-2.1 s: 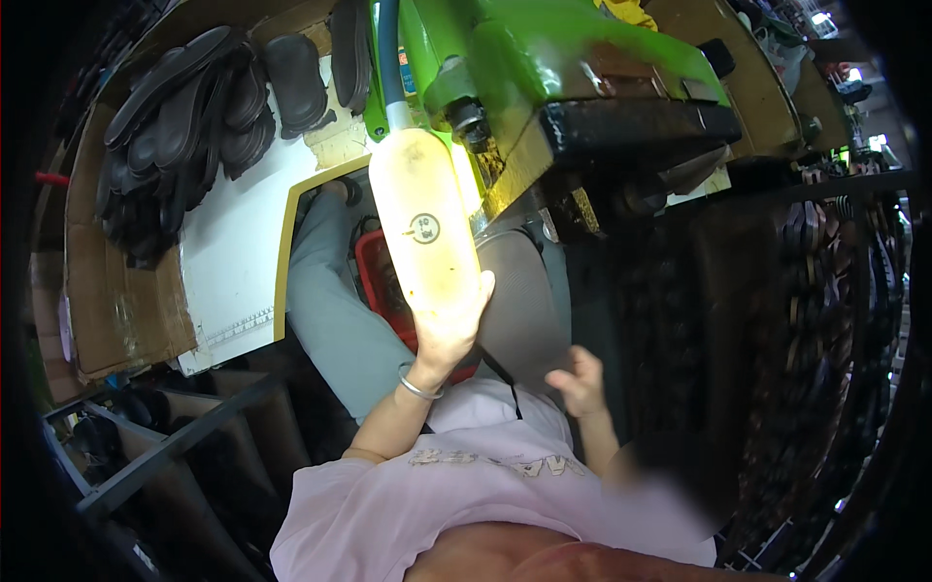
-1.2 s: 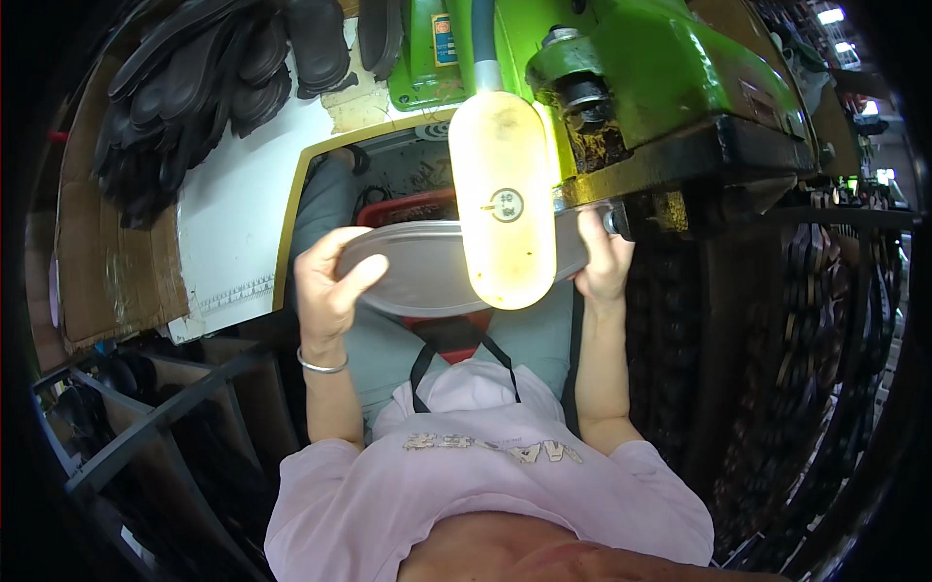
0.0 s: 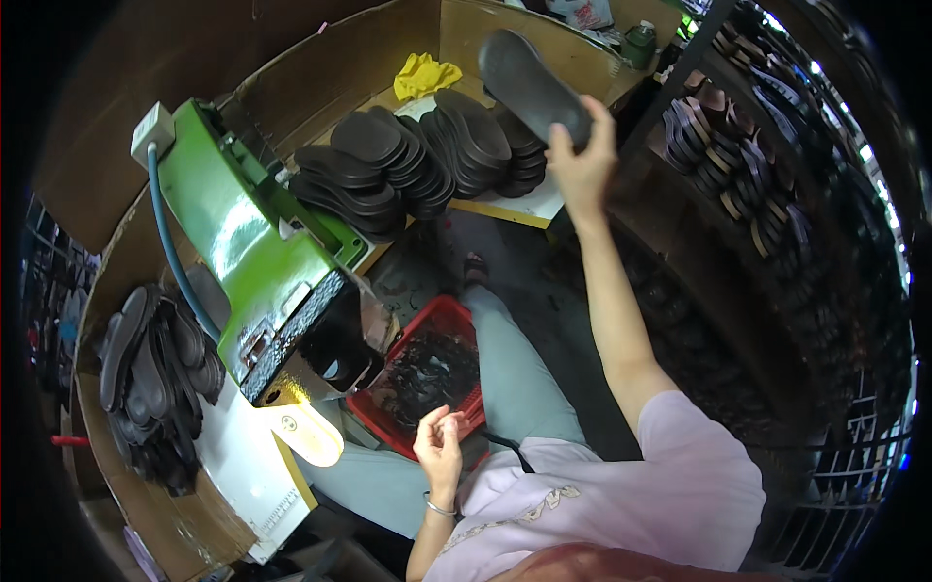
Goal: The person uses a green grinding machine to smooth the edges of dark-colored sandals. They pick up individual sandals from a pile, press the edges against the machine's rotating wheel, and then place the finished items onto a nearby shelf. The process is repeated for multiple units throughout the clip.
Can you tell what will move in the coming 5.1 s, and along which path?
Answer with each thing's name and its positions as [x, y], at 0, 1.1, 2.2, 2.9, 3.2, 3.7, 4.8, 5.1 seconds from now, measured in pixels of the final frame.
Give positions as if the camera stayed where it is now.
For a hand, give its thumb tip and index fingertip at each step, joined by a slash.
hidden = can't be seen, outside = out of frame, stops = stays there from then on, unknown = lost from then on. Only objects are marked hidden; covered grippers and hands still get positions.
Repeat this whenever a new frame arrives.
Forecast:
dark brown sandal sole: [533, 90] [518, 109] stops
dark brown sandal sole: [207, 298] [211, 300] [458, 385] [469, 346] [431, 367] [392, 441] [455, 360] [412, 402]
left hand: [450, 418]/[447, 409] [254, 309]/[221, 319] [436, 360]/[431, 360] [420, 381]/[416, 371] [384, 408]/[368, 390] [366, 480]/[359, 470] [410, 403]/[384, 383] [367, 437]/[351, 424]
right hand: [562, 132]/[586, 104] [449, 390]/[451, 380] [496, 441]/[484, 417] [534, 271]/[526, 248] [481, 259]/[472, 242] [427, 358]/[410, 324] [520, 295]/[515, 282] [448, 317]/[438, 297]

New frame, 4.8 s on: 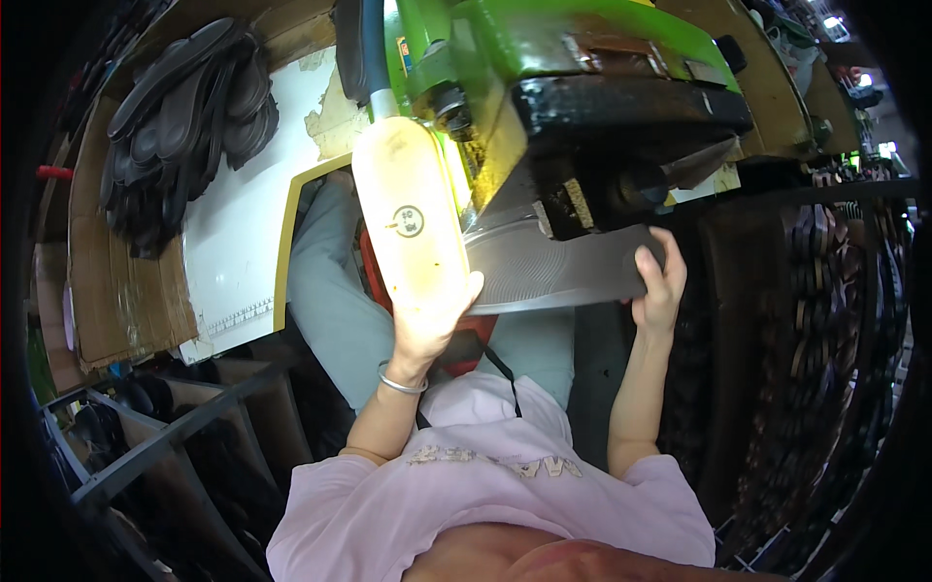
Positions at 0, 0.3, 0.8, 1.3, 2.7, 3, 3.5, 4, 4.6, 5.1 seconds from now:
dark brown sandal sole: [717, 101] [717, 101] [717, 101] [717, 101] [717, 101] [717, 101] [717, 101] [717, 101] [699, 100] [689, 121]
dark brown sandal sole: [546, 266] [482, 281] [543, 250] [447, 296] outside outside [543, 6] stops
stack of dark brown sandal soles: [697, 106] [697, 106] [697, 106] [697, 106] [697, 106] [697, 106] [697, 106] [697, 106] [671, 102] [663, 124]
left hand: [472, 280]/[455, 242] [403, 289]/[392, 265] [459, 272]/[452, 254] [364, 295]/[364, 287] [534, 26]/outside [542, 24]/outside [546, 42]/[519, 7] [620, 127]/[614, 123] [624, 101]/[624, 105] [610, 142]/[605, 151]
right hand: [640, 251]/[637, 235] [574, 221]/[572, 197] [627, 207]/[619, 202] [543, 231]/[537, 211] [611, 45]/[626, 38] [577, 39]/[605, 29] [601, 69]/[621, 61] [755, 142]/[742, 147] [710, 109]/[687, 99] [716, 158]/[695, 141]

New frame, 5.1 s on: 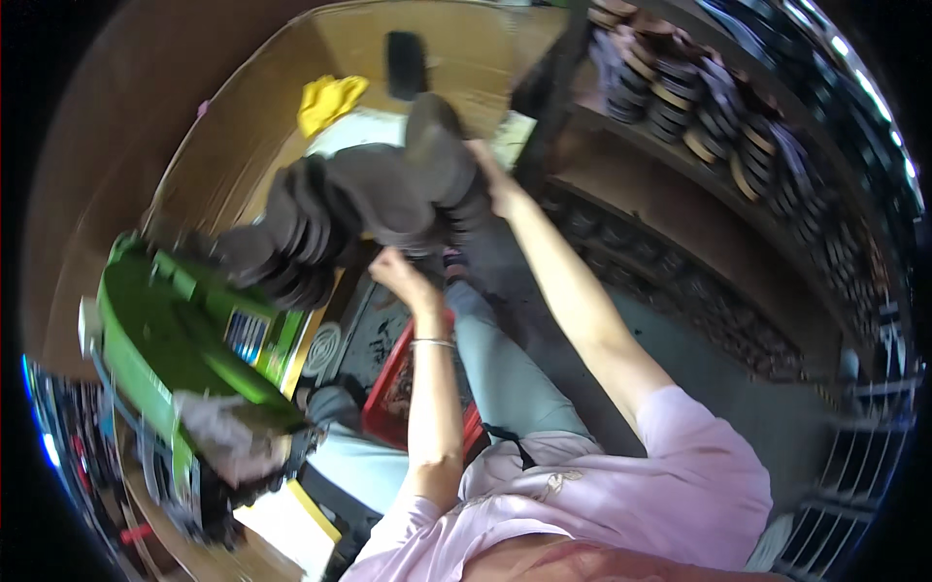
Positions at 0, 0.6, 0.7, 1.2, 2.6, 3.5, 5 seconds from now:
dark brown sandal sole: [435, 145] [505, 221] [544, 241] [676, 248] hidden hidden hidden
dark brown sandal sole: [240, 247] [240, 247] [240, 247] [240, 247] [240, 247] [260, 234] hidden
stack of dark brown sandal soles: [412, 186] [470, 250] [508, 270] [652, 248] [607, 162] stops
stack of dark brown sandal soles: [281, 240] [281, 240] [281, 240] [281, 240] [281, 240] [314, 222] [667, 227]
left hand: [400, 243]/[410, 248] [428, 284]/[426, 259] [463, 298]/[449, 265] [606, 251]/[594, 227] [433, 305]/[442, 301] [280, 258]/[289, 236] [675, 193]/[668, 189]
right hand: [486, 141]/[464, 146] [556, 244]/[521, 239] [592, 265]/[557, 256] [698, 278]/[671, 259] [639, 209]/[639, 205] [367, 185]/[384, 180] [723, 228]/[712, 228]

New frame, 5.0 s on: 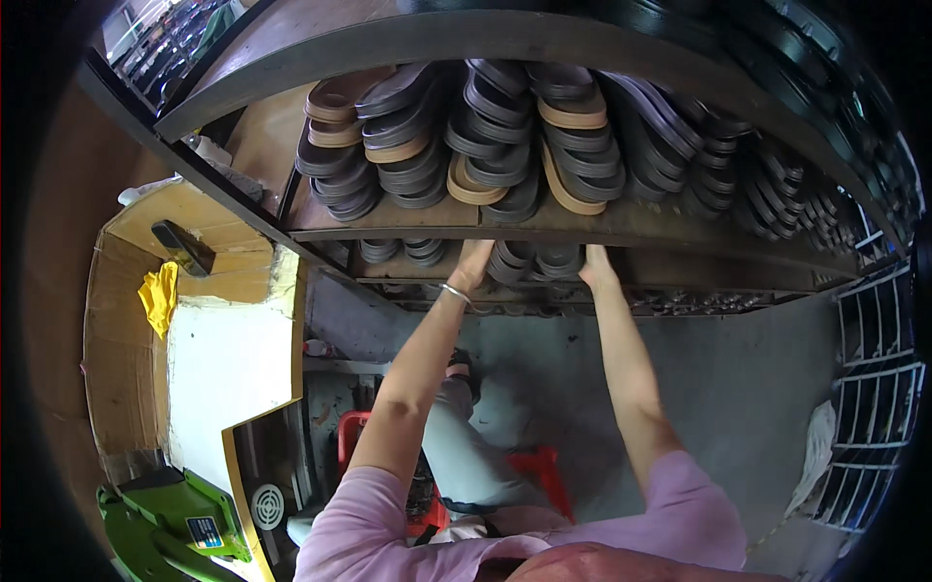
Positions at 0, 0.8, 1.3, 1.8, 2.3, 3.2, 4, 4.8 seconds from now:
left hand: [528, 216]/[523, 207] outside outside outside [312, 572]/[306, 562] outside [325, 580]/[312, 576] outside
right hand: [616, 217]/[605, 217] [522, 344]/[528, 329] [377, 506]/[368, 494] outside/[356, 542] outside/[402, 562] [310, 540]/[292, 518] outside/[384, 569] [264, 516]/[260, 501]

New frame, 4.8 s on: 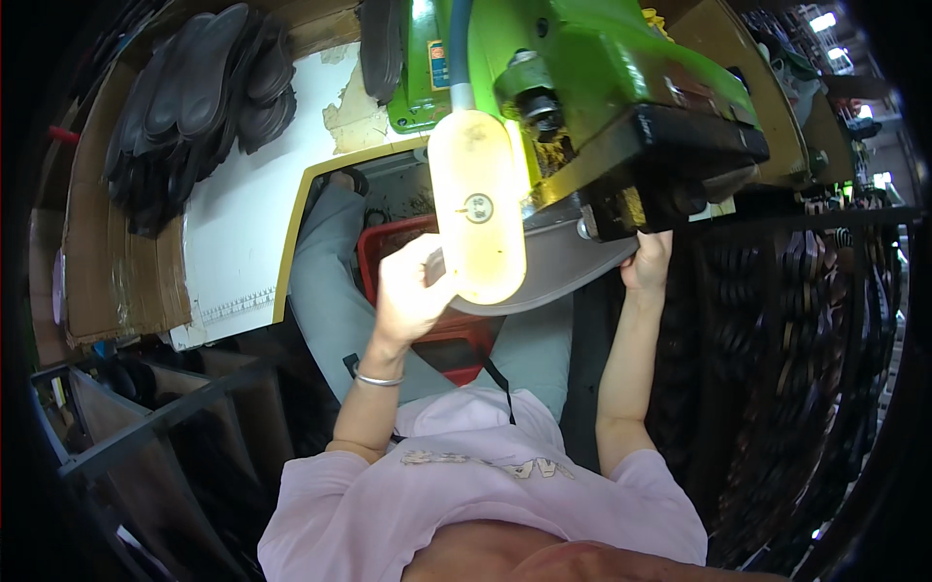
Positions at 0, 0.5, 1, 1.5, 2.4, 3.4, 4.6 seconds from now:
dark brown sandal sole: [539, 266] [498, 274] [510, 279] [564, 260] [525, 273] [494, 310] hidden
dark brown sandal sole: [269, 65] [269, 65] [269, 65] [269, 65] [269, 65] [269, 65] [442, 311]
left hand: [469, 270]/[462, 243] [429, 293]/[420, 273] [446, 275]/[440, 258] [501, 256]/[494, 232] [435, 254]/[433, 224] [473, 360]/[462, 354] [396, 338]/[377, 275]
right hand: [636, 207]/[630, 193] [608, 223]/[610, 193] [614, 202]/[611, 184] [665, 193]/[664, 178] [623, 230]/[618, 220] [488, 263]/[523, 235] [511, 314]/[515, 274]

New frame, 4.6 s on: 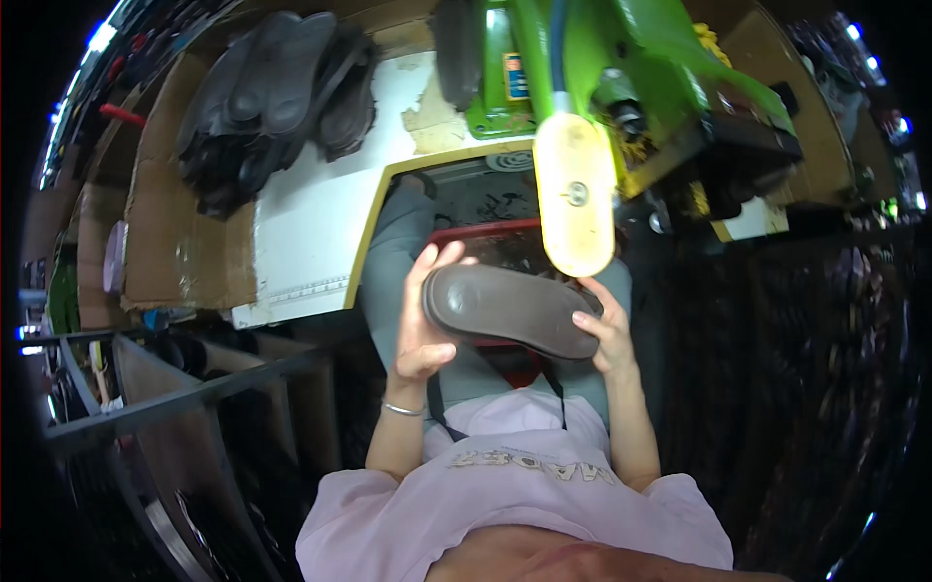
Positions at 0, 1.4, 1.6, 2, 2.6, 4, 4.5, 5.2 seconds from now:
dark brown sandal sole: [513, 308] [550, 270] [526, 281] [560, 304] [645, 295] [588, 273] [501, 267] [577, 305]
left hand: [469, 327]/[457, 267] [464, 268]/[466, 242] [434, 296]/[434, 278] [546, 288]/[546, 262] [576, 279]/[572, 251] [512, 257]/[514, 226] [411, 219]/[421, 204] [558, 355]/[547, 337]
right hand: [576, 318]/[582, 280] [638, 266]/[648, 237] [601, 266]/[619, 239] [571, 247]/[605, 218] [681, 340]/[689, 322] [684, 221]/[680, 210] [592, 259]/[596, 244] [564, 265]/[579, 254]

